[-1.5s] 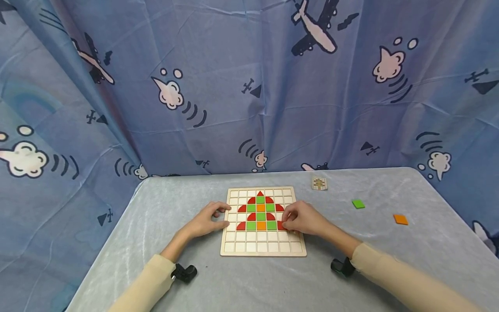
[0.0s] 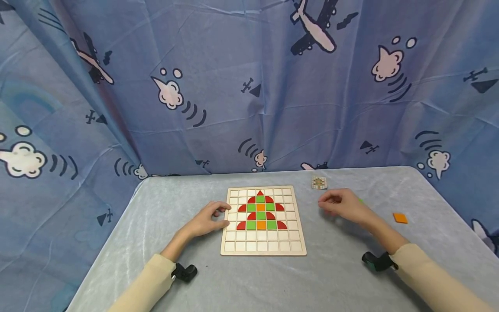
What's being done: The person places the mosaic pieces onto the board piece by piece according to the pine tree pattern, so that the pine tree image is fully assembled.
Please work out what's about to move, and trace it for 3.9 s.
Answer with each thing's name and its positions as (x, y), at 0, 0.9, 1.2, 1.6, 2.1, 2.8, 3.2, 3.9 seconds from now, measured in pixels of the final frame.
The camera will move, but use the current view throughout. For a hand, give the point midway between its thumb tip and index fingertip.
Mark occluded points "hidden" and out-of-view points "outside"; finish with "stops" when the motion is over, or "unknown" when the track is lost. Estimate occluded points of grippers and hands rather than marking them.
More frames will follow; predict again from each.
green square mosaic tile: (358, 203) (358, 203) (358, 203) (358, 203) (358, 203) (359, 202) (356, 202) (347, 197)
right hand: (326, 203) (364, 185) (364, 192) (363, 198) (363, 202) (364, 203) (362, 203) (354, 196)

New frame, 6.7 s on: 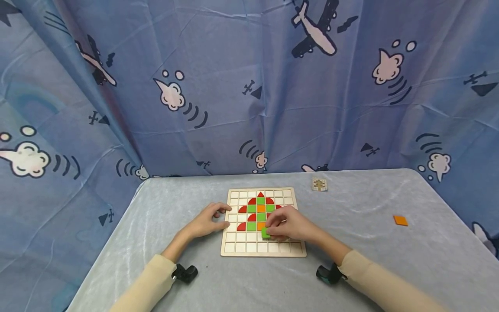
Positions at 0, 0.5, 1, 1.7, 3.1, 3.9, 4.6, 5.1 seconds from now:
right hand: (275, 231) (270, 233) (271, 234) (282, 233) (384, 204) (401, 216) (406, 221) (404, 221)

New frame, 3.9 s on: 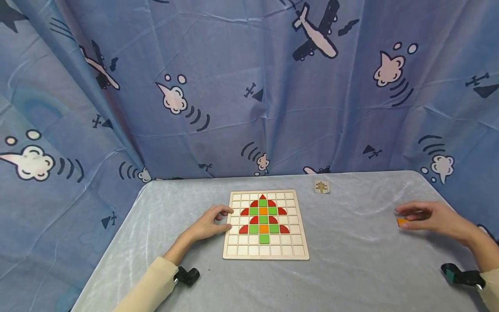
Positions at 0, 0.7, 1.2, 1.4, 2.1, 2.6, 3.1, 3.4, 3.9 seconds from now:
orange square mosaic tile: (403, 222) (404, 223) (403, 222) (401, 222) (377, 213) (352, 215) (322, 226) (308, 231) (293, 238)
right hand: (404, 218) (409, 223) (407, 223) (405, 221) (385, 210) (360, 213) (329, 223) (315, 229) (300, 234)

